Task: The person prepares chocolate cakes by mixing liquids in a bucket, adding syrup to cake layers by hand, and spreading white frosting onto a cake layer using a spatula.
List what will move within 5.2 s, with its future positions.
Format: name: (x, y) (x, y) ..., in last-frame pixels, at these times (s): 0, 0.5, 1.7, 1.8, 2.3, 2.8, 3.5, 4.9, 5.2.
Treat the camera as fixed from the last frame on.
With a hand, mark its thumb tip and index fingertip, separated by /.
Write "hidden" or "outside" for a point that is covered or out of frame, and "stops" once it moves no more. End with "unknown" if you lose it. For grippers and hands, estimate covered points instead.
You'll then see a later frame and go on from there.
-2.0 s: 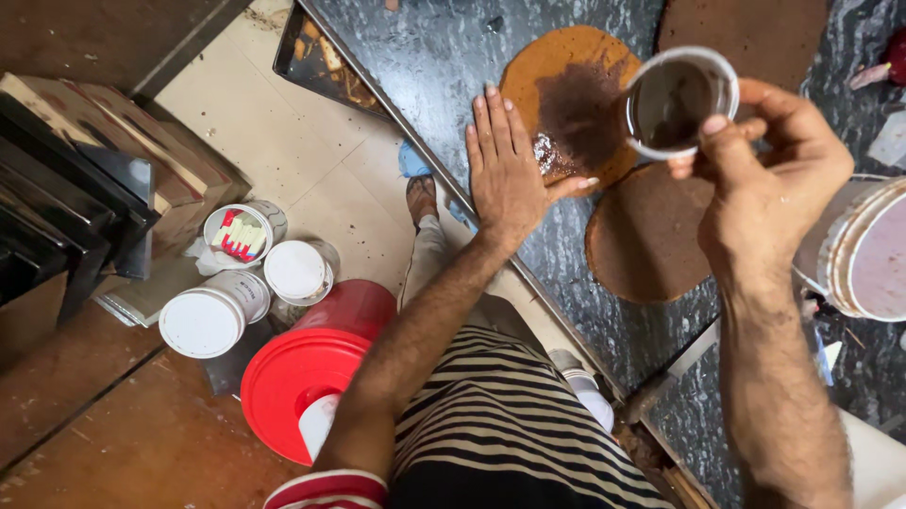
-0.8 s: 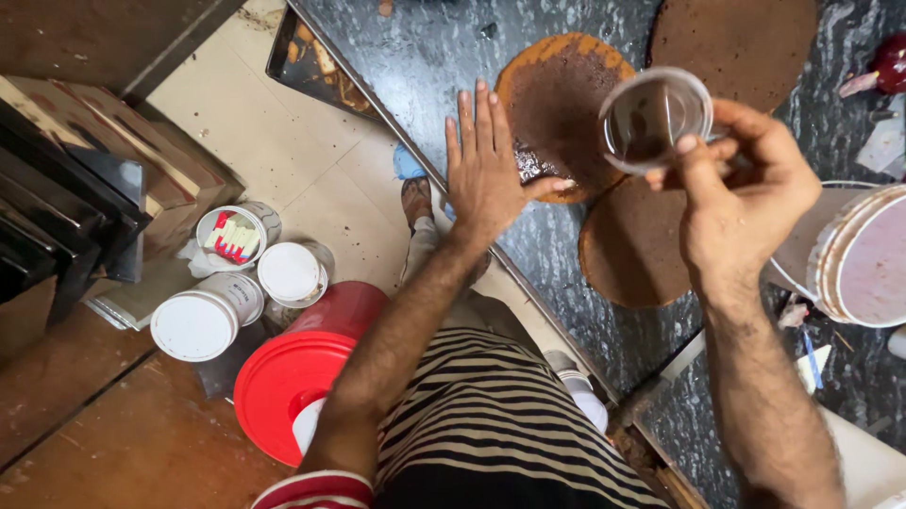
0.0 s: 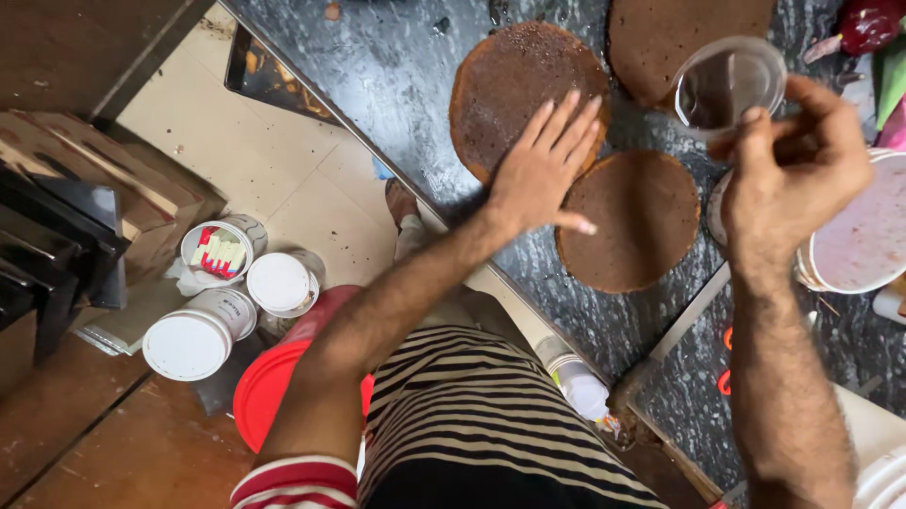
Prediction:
small clear plastic cup: (728, 86) (615, 162) (656, 181) (635, 163) (706, 142) (763, 299) (697, 340) hidden hidden
stained white syrup bucket: (842, 226) (842, 226) (842, 226) (842, 226) (842, 226) (842, 226) (883, 244) outside outside
left hand: (590, 235)/(589, 119) (559, 206)/(468, 141) (564, 273)/(520, 170) (555, 236)/(489, 142) (585, 242)/(557, 129) (610, 222)/(586, 109) (768, 272)/(822, 187) (757, 285)/(885, 293) (807, 309)/outside
right hand: (758, 109)/(779, 86) (650, 177)/(665, 163) (685, 199)/(702, 187) (668, 193)/(686, 184) (720, 174)/(727, 192) (774, 320)/(790, 342) (711, 363)/(722, 354) (732, 292)/(736, 277) (731, 300)/(738, 277)

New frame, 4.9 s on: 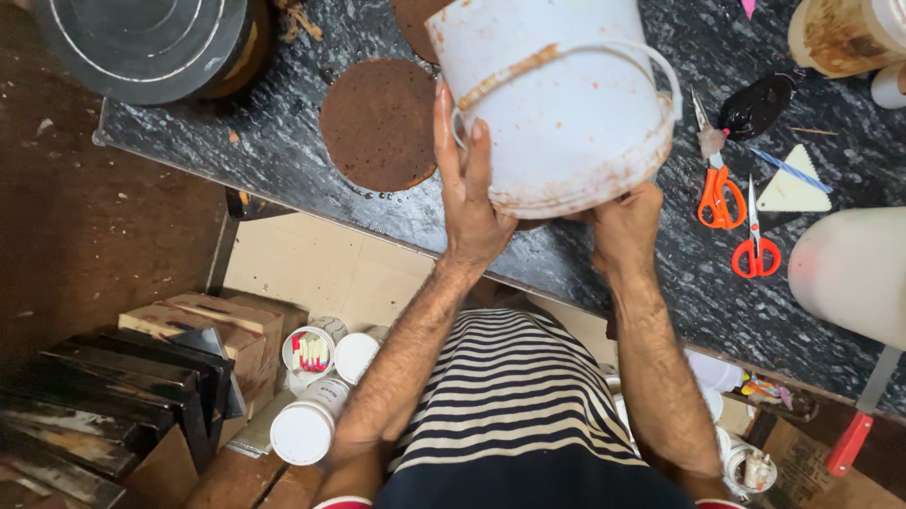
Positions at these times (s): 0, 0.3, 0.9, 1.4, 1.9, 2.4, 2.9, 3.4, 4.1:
small clear plastic cup: hidden hidden hidden hidden hidden hidden (569, 214) (583, 193) (617, 156)
stained white syrup bucket: (552, 102) (582, 124) (579, 183) (572, 213) (573, 213) (601, 179) (641, 109) (627, 9) (614, 60)
left hand: (524, 167)/(485, 126) (536, 165)/(490, 138) (384, 179)/(369, 82) (380, 197)/(352, 113) (355, 178)/(352, 87) (397, 163)/(382, 93) (433, 112)/(443, 13) (545, 45)/outside (534, 177)/(492, 115)
right hand: (586, 181)/(587, 166) (617, 187)/(623, 163) (627, 216)/(647, 200) (617, 216)/(631, 204) (615, 214)/(625, 205) (615, 218)/(621, 210) (600, 210)/(602, 211) (605, 202)/(614, 178) (638, 168)/(648, 141)

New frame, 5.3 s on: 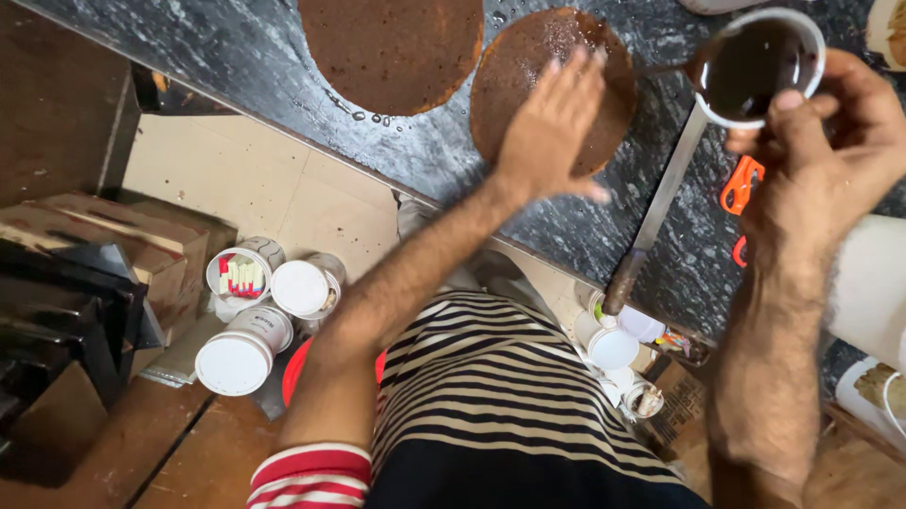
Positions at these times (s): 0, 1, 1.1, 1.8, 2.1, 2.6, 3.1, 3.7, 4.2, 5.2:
small clear plastic cup: (759, 68) (662, 27) (686, 2) (722, 129) (641, 115) (557, 14) outside (533, 56) outside outside
left hand: (608, 200)/(592, 75) (558, 183)/(479, 83) (553, 165)/(482, 53) (594, 249)/(555, 150) (571, 177)/(468, 114) (484, 134)/(372, 60) (453, 107)/(334, 28) (481, 172)/(376, 111) (441, 92)/(317, 17) (500, 173)/(429, 58)
right hand: (783, 95)/(802, 63) (692, 49)/(704, 18) (714, 24)/outside (753, 152)/(774, 120) (672, 133)/(687, 103) (590, 29)/outside outside (569, 56)/(581, 19) outside outside

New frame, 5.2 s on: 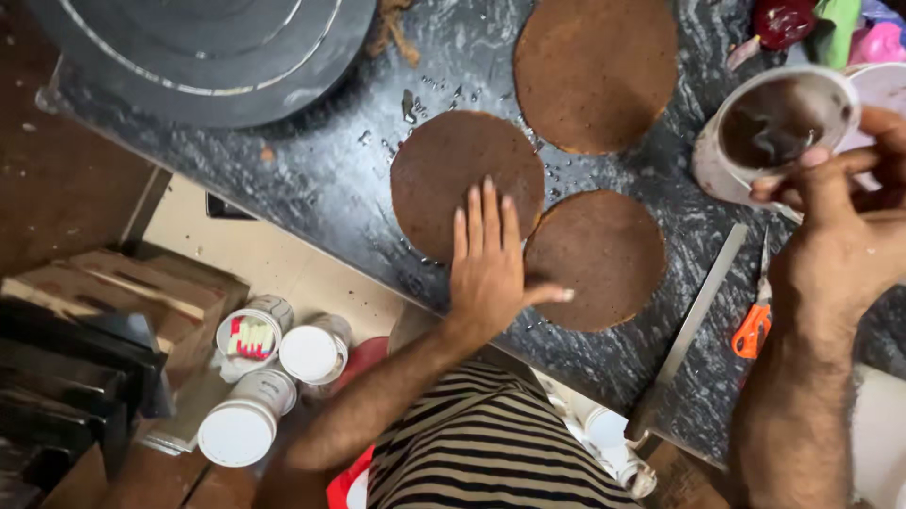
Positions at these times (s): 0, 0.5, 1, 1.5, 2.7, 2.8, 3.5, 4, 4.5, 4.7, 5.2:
small clear plastic cup: (786, 122) outside outside (808, 26) (645, 107) (615, 110) (726, 196) (771, 240) (722, 298) (699, 294) (750, 188)
left hand: (569, 292)/(512, 184) (599, 120)/(527, 16) (617, 209)/(618, 87) (662, 142)/(617, 28) (524, 243)/(468, 150) (528, 238)/(459, 147) (601, 311)/(573, 213) (612, 353)/(627, 264) (556, 261)/(519, 186) (544, 243)/(504, 190) (614, 300)/(612, 230)
right hand: (814, 153)/(840, 122) outside (828, 38)/outside (839, 49)/(866, 27) (682, 119)/(705, 104) (648, 123)/(674, 111) (750, 213)/(774, 211) (776, 260)/(796, 261) (725, 316)/(745, 319) (711, 313)/(724, 319) (749, 221)/(769, 227)

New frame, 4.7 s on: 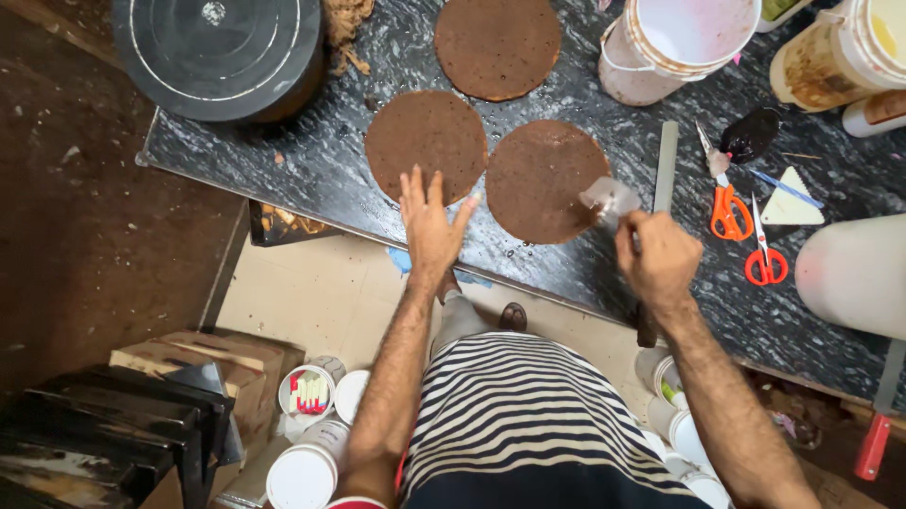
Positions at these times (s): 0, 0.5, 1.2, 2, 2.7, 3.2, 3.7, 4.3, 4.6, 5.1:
small clear plastic cup: (610, 202) (604, 98) (713, 60) hidden hidden hidden hidden hidden hidden hidden
stained white syrup bucket: (675, 45) (675, 45) (675, 45) (729, 73) (707, 121) outside outside stops
long metal spatula with dark handle: (664, 191) (664, 191) (664, 191) (664, 191) (664, 191) (664, 191) (664, 191) (638, 179) (648, 162) (474, 202)
crumpled brown rag: (347, 28) (347, 28) (347, 28) (351, 14) (265, 169) (121, 272) (179, 202) (272, 179) (295, 186) (248, 190)
left hand: (481, 203)/(440, 172) (563, 243)/(542, 183) (561, 213)/(542, 147) (355, 9)/outside (209, 150)/(229, 139) (94, 260)/(103, 246) (125, 171)/(165, 161) (244, 140)/(275, 128) (281, 166)/(296, 143) (223, 159)/(239, 148)
right hand: (628, 217)/(636, 217) (620, 126)/(628, 122) (718, 76)/(714, 95) (755, 152)/(772, 127) (720, 219)/(765, 189) (486, 31)/outside (383, 84)/(399, 70) (612, 306)/(645, 285) (625, 283)/(648, 277) (487, 281)/(477, 303)

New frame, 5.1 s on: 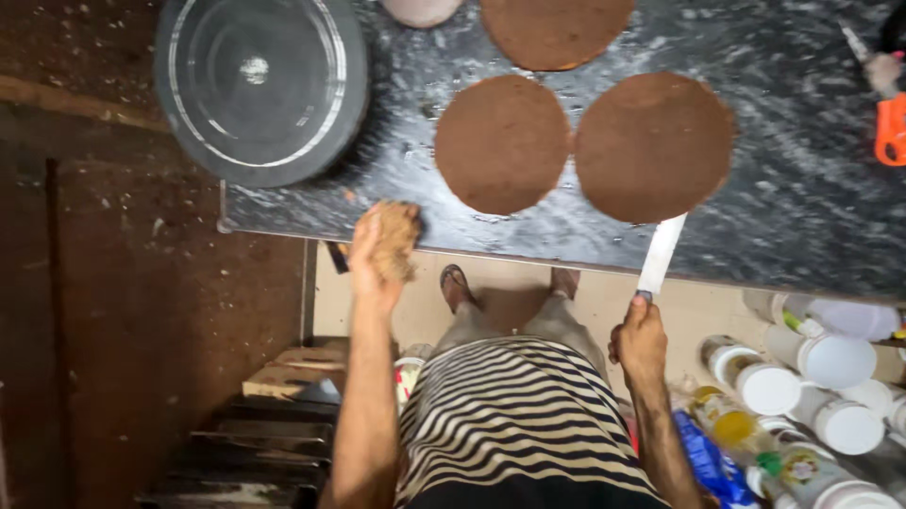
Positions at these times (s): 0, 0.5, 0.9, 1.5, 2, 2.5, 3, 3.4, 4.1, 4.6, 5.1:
long metal spatula with dark handle: (661, 252) (435, 179) (418, 201) (448, 214) (761, 197) (737, 32) (788, 201) (534, 201) (498, 184) (573, 252) (897, 242)
crumpled brown rag: (395, 238) (295, 229) (258, 302) (281, 285) (374, 282) (383, 332) (363, 296) (341, 272) (297, 282) (401, 321) (646, 405)
left hand: (377, 219)/(384, 201) (293, 214)/(296, 197) (253, 286)/(262, 262) (262, 275)/(289, 256) (362, 280)/(362, 251) (334, 327)/(358, 304) (354, 311)/(339, 263) (335, 260)/(352, 237) (306, 280)/(310, 250) (380, 292)/(404, 265) (612, 330)/(624, 338)
right hand: (642, 296)/(630, 318) (448, 256)/(453, 276) (430, 294)/(440, 286) (495, 300)/(495, 276) (762, 273)/(775, 261) (803, 82)/(795, 106) (807, 276)/(789, 304) (549, 223)/(540, 252) (511, 290)/(518, 258) (612, 326)/(606, 301) (856, 337)/(874, 307)

